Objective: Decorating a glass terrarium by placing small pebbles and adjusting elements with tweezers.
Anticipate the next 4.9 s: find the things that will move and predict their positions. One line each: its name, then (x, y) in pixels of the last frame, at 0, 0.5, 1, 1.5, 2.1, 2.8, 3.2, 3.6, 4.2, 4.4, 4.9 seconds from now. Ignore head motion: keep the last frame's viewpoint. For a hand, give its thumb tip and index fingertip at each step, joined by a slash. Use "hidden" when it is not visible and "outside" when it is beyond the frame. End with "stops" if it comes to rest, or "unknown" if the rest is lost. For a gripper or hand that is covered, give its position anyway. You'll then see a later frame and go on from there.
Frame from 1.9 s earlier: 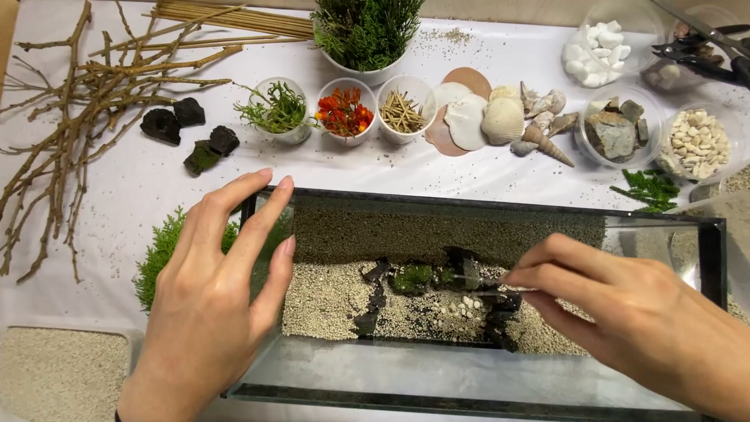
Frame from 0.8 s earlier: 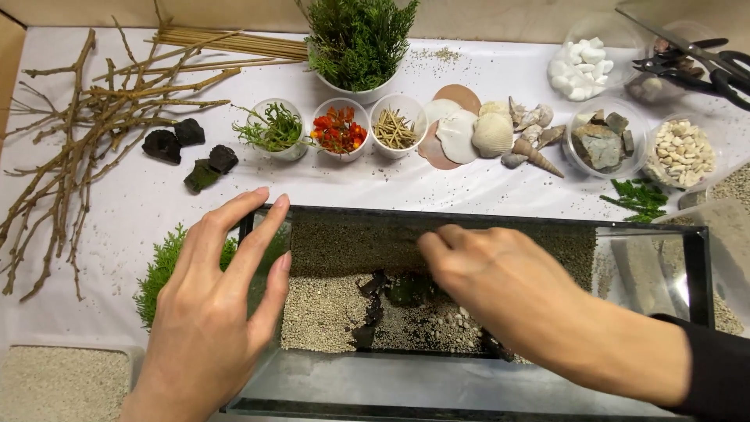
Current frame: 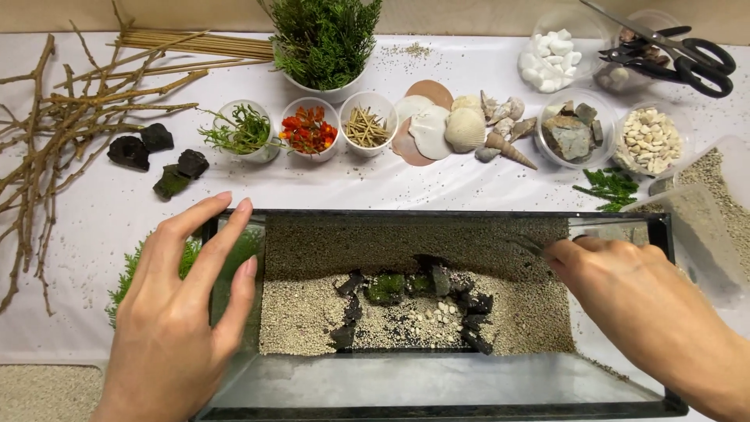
metal tweezers: (533, 247) (563, 250) (565, 285) (566, 320) (563, 320) hidden hidden hidden hidden hidden hidden
right hand: (573, 277)/(563, 268) (606, 283)/(599, 277) (615, 290)/(591, 276) (622, 329)/(599, 336) (608, 331)/(596, 333) (585, 331)/(587, 331) (577, 328)/(571, 334) (582, 326)/(581, 336) (575, 326)/(581, 337) (568, 343)/(578, 346) (516, 323)/(519, 330)

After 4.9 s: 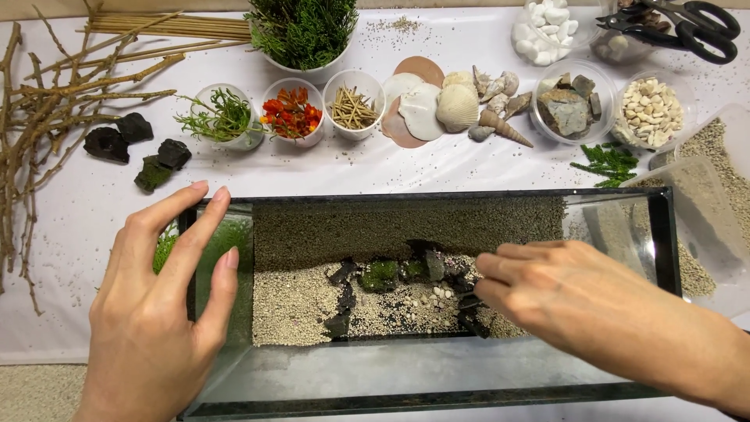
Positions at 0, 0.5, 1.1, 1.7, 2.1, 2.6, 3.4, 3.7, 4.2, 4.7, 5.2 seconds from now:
right hand: (511, 304)/(515, 311) (595, 302)/(581, 305) (585, 253)/(568, 248) (595, 303)/(589, 316) (591, 266)/(574, 262) (568, 233)/(566, 223) (434, 226)/(420, 239) (533, 229)/(530, 242) (503, 238)/(507, 232) (503, 233)/(506, 229) (527, 249)/(516, 243)

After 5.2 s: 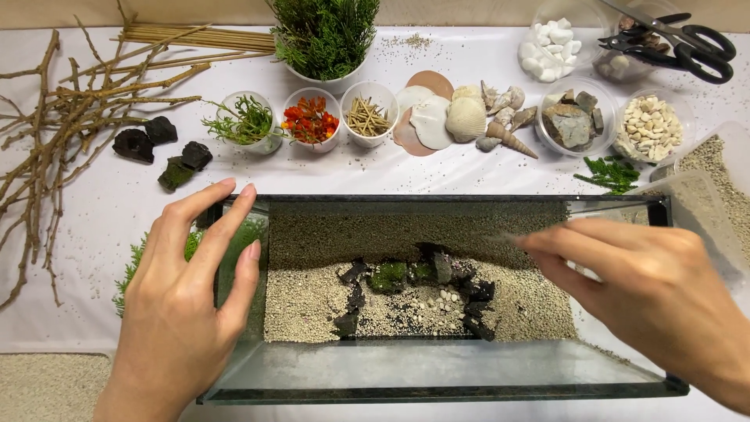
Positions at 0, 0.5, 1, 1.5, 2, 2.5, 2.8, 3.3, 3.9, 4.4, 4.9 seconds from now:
metal tweezers: (506, 239) (488, 307) (501, 298) (558, 255) (615, 259) (610, 254) (641, 245) outside (737, 153) (695, 137) (678, 132)
left hand: (252, 244)/(252, 192) (252, 243)/(253, 191) (252, 243)/(252, 190) (256, 250)/(251, 189) (255, 248)/(249, 187) (254, 249)/(237, 186) (184, 238)/(191, 210) (182, 239)/(232, 231) (328, 297)/(318, 222) (325, 280)/(317, 213) (325, 282)/(317, 214)
right hand: (535, 254)/(524, 248) (516, 328)/(505, 318) (534, 324)/(519, 301) (586, 257)/(556, 238) (618, 295)/(619, 243) (611, 287)/(616, 239) (632, 279)/(643, 235) outside (725, 166)/(718, 155) (680, 144)/(688, 132) (683, 140)/(686, 132)

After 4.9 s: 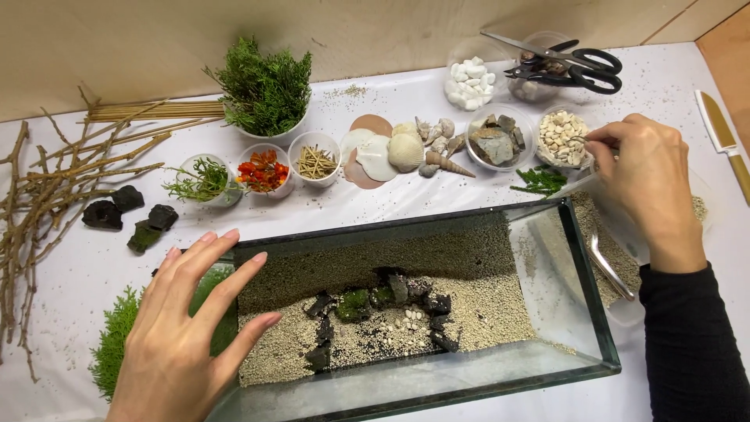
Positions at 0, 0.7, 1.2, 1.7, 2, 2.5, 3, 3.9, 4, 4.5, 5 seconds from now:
metal tweezers: (582, 140) (427, 312) (417, 296) hidden hidden hidden hidden (618, 93) (612, 97) (597, 113) (611, 105)
right hand: (587, 145)/(589, 139) (472, 317)/(455, 312) (446, 314)/(443, 312) (468, 313)/(448, 319) (457, 316)/(452, 324) (431, 320)/(439, 324) (456, 334)/(455, 339) (599, 113)/(609, 117) (593, 114)/(598, 117) (590, 123)/(591, 125) (604, 116)/(605, 118)

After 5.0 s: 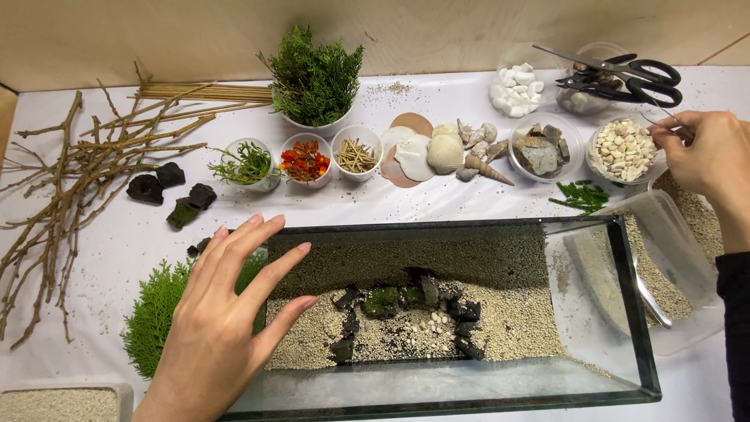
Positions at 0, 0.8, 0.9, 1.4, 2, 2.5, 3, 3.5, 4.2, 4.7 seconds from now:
metal tweezers: (663, 122) (650, 97) (616, 96) (458, 95) (434, 104) (437, 102) (440, 102) (438, 106) (451, 95) (449, 141)
plastic cup of small cream pebbles: (621, 150) (583, 127) (548, 130) (433, 138) (413, 141) (418, 139) (421, 137) (418, 143) stops
right hand: (654, 133)/(655, 135) (622, 103)/(621, 103) (586, 109)/(580, 102) (464, 109)/(463, 114) (441, 117)/(437, 119) (444, 116)/(441, 119) (446, 115)/(443, 119) (442, 121)/(442, 124) (443, 104)/(439, 91) (451, 151)/(439, 133)

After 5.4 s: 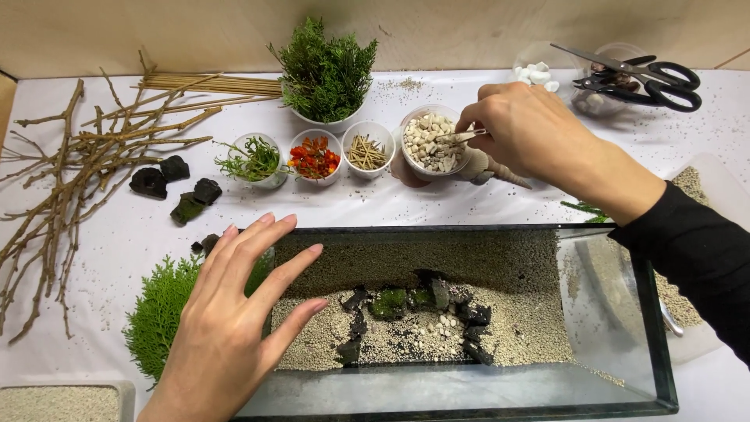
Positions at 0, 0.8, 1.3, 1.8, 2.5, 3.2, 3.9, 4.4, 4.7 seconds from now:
metal tweezers: (461, 137) (467, 139) (461, 150) (463, 146) (461, 141) (479, 137) (454, 306) (454, 305) (567, 212)
right hand: (470, 144)/(463, 130) (472, 143)/(463, 134) (471, 155)/(460, 143) (463, 156)/(459, 141) (469, 145)/(454, 133) (483, 141)/(475, 133) (493, 334)/(472, 322) (504, 332)/(474, 319) (514, 217)/(500, 193)

